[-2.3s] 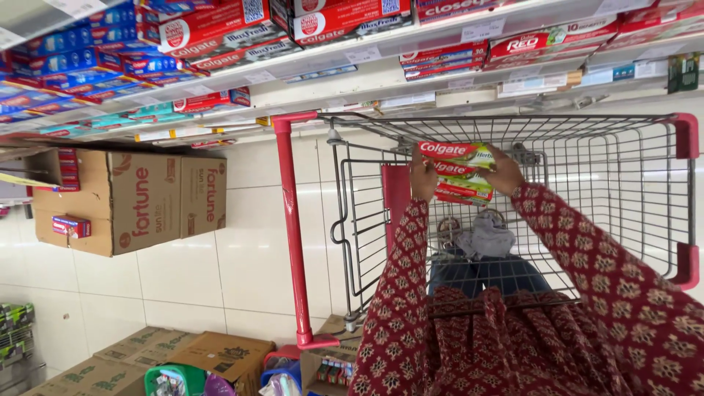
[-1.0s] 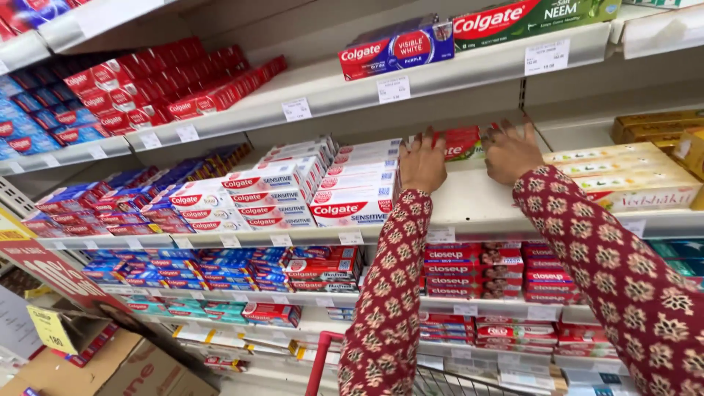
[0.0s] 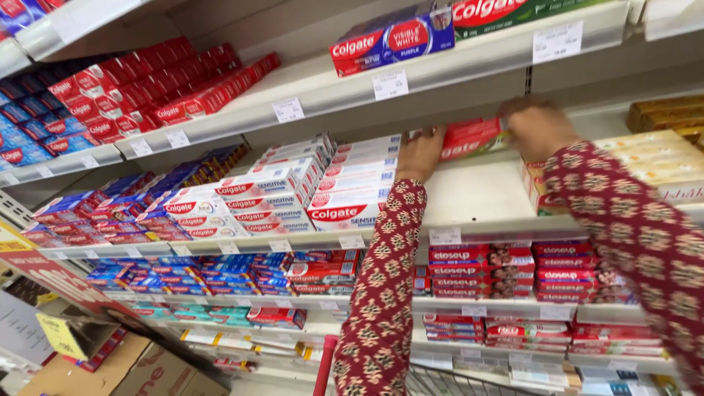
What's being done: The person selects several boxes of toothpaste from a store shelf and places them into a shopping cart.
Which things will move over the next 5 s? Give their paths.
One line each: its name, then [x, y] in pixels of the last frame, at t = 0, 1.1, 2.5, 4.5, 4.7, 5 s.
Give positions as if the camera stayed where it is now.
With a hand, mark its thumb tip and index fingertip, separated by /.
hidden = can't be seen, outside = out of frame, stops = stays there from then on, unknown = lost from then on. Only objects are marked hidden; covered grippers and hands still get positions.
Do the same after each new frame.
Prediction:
red and green Colgate Herbal box: [471, 139] outside outside stops
red and green Colgate Herbal box: hidden hidden [440, 139] [483, 209] [472, 323] outside
left hand: [432, 146]/[443, 125] outside [450, 248]/[441, 218] [415, 231]/[423, 197] [424, 365]/[431, 324] outside
right hand: [509, 142]/[504, 115] outside [496, 220]/[495, 205] unknown

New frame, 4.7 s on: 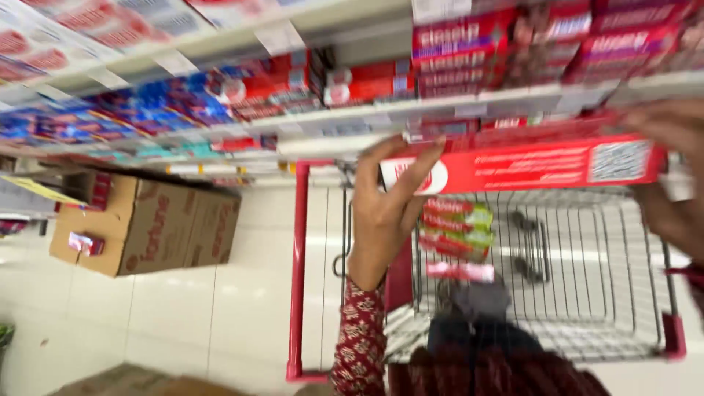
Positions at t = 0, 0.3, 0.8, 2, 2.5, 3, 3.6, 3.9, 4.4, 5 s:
wire shopping cart with red handle: [500, 275] [500, 275] [500, 275] [500, 275] [500, 275] [500, 275] [479, 282] [486, 278] [474, 284] [474, 284]
red and green Colgate Herbal box: [460, 271] [460, 271] [460, 271] [475, 281] [457, 214] stops
red and green Colgate Herbal box: [519, 165] [469, 237] [455, 240] [458, 232] stops
left hand: [423, 193]/[434, 149] [439, 252]/[416, 231] [432, 251]/[418, 233] [443, 284]/[434, 283] [430, 226]/[417, 214] [441, 308]/[430, 286] [476, 375]/[478, 352] [483, 372]/[487, 348] [480, 268]/[471, 238] outside
right hand: [598, 190]/[612, 145] [515, 258]/[514, 227] [487, 262]/[491, 246] [498, 310]/[504, 294] [495, 230]/[504, 216] [487, 330]/[493, 310] [506, 364]/[510, 348] [513, 362]/[517, 346] [534, 250]/[546, 216] outside

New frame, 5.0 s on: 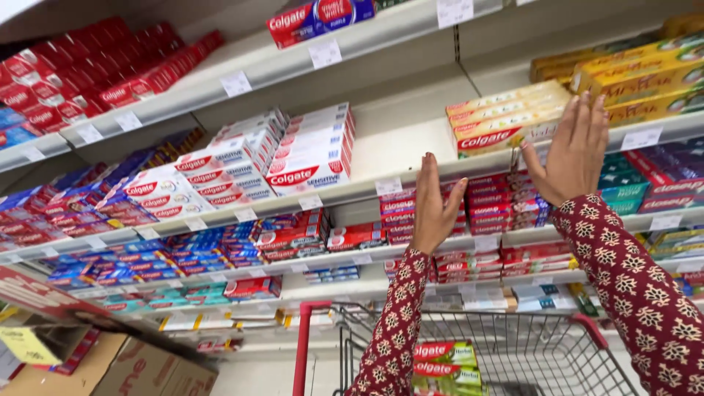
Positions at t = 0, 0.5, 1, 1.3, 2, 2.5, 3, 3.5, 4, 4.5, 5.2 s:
cream Colgate Vedshakti box: [515, 134] [515, 134] [512, 135] [510, 135] [451, 320] outside outside outside stops
cream Colgate Vedshakti box: [509, 120] [509, 120] [509, 120] [509, 120] hidden hidden hidden hidden [502, 137] [491, 140] [456, 273]
left hand: [464, 184]/[429, 156] [480, 156]/[444, 139] [459, 148]/[442, 127] [463, 151]/[438, 135] [417, 345]/[393, 323] outside outside [444, 322]/[422, 294] [481, 153]/[445, 130] [449, 150]/[443, 135] [421, 302]/[396, 279]
right hand: [525, 144]/[575, 100] [534, 146]/[576, 113] [541, 150]/[576, 125] [541, 152]/[581, 126] [489, 375]/[511, 337] outside outside [492, 303]/[498, 282] [530, 155]/[557, 124] [512, 151]/[542, 122] [484, 312]/[517, 277]

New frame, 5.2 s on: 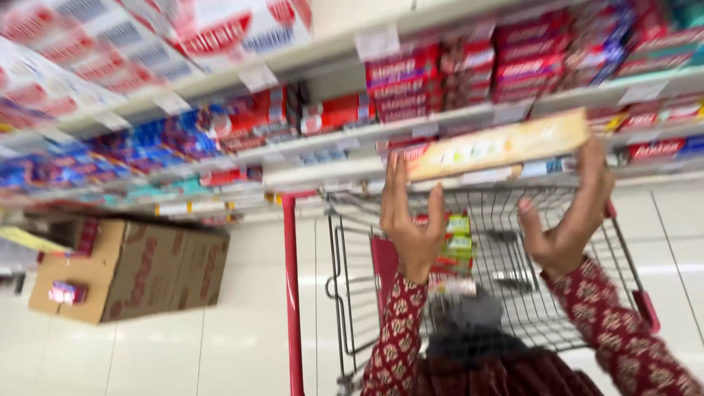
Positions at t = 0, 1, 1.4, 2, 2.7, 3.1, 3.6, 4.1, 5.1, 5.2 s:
wire shopping cart with red handle: [473, 286] [473, 286] [473, 286] [473, 286] [473, 286] [473, 286] [473, 286] [473, 286] [457, 268] [464, 266]
cream Colgate Vedshakti box: [495, 146] [441, 277] [444, 276] [444, 276] [444, 276] [444, 276] hidden hidden hidden hidden
cream Colgate Vedshakti box: hidden hidden hidden outside outside [452, 234] [440, 301] [450, 272] stops
left hand: [436, 183]/[402, 155] [416, 265]/[408, 254] [459, 179]/[448, 153] outside outside [424, 251]/[404, 228] [420, 301]/[409, 288] [409, 291]/[397, 278] [287, 311]/[274, 316] [297, 311]/[287, 315]
right hand: [523, 193]/[588, 144] [457, 280]/[465, 256] [522, 169]/[528, 149] outside outside [477, 245]/[475, 221] [455, 306]/[458, 291] [465, 298]/[470, 272] [599, 323]/[613, 278] [612, 313]/[623, 275]

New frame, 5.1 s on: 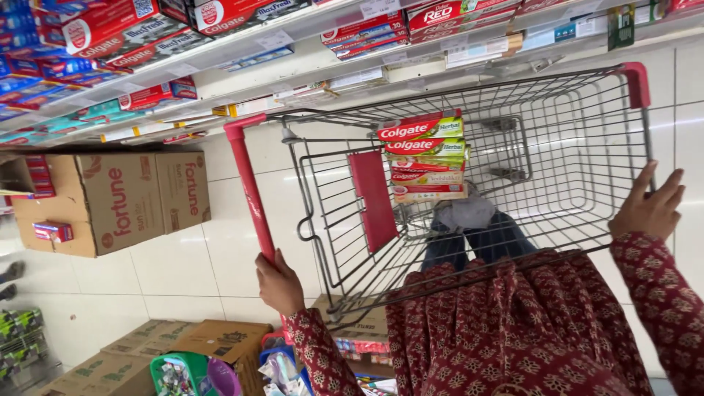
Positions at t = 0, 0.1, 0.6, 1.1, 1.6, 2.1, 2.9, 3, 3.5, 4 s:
wire shopping cart with red handle: [468, 189] [481, 189] [533, 183] [626, 177] [652, 176] [630, 180] outside stops
left hand: [272, 251]/[259, 257] [284, 250]/[274, 254] [306, 245]/[296, 249] [321, 235]/[306, 239] [327, 230]/[313, 238] [333, 234]/[321, 244] [366, 205]/[331, 206] [402, 176]/[366, 170] outside unknown
right hand: [624, 217]/[656, 166] [642, 205]/[671, 162] [649, 210]/outside [659, 215]/outside [661, 216]/outside [666, 217]/outside [667, 171]/outside [661, 144]/outside unknown

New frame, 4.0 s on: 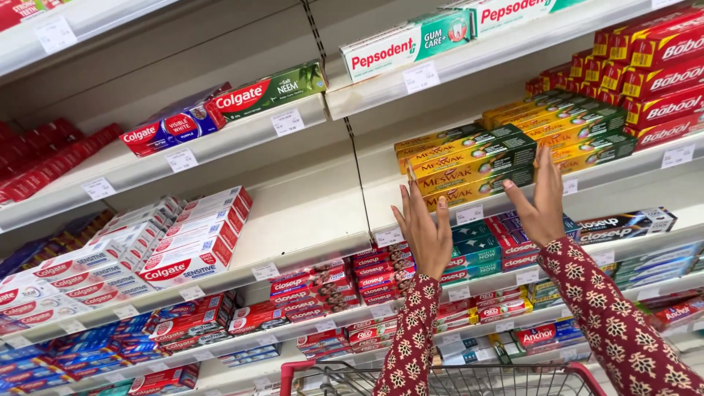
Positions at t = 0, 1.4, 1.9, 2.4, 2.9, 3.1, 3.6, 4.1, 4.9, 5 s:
yellow and green Meswak box: [473, 156] outside outside stops
yellow and green Meswak box: [476, 174] [476, 174] [476, 174] [476, 174] [476, 174] [476, 174] [508, 247] outside outside outside
left hand: [442, 201]/[412, 182] outside outside [487, 310]/[485, 296] [444, 216]/[415, 203] [448, 223]/[423, 210] [457, 307]/[433, 284] outside outside outside
right hand: [506, 183]/[547, 145] outside outside/[548, 393] [537, 271]/[544, 248] [523, 190]/[544, 165] [515, 200]/[539, 175] [549, 269]/[587, 240] outside outside outside

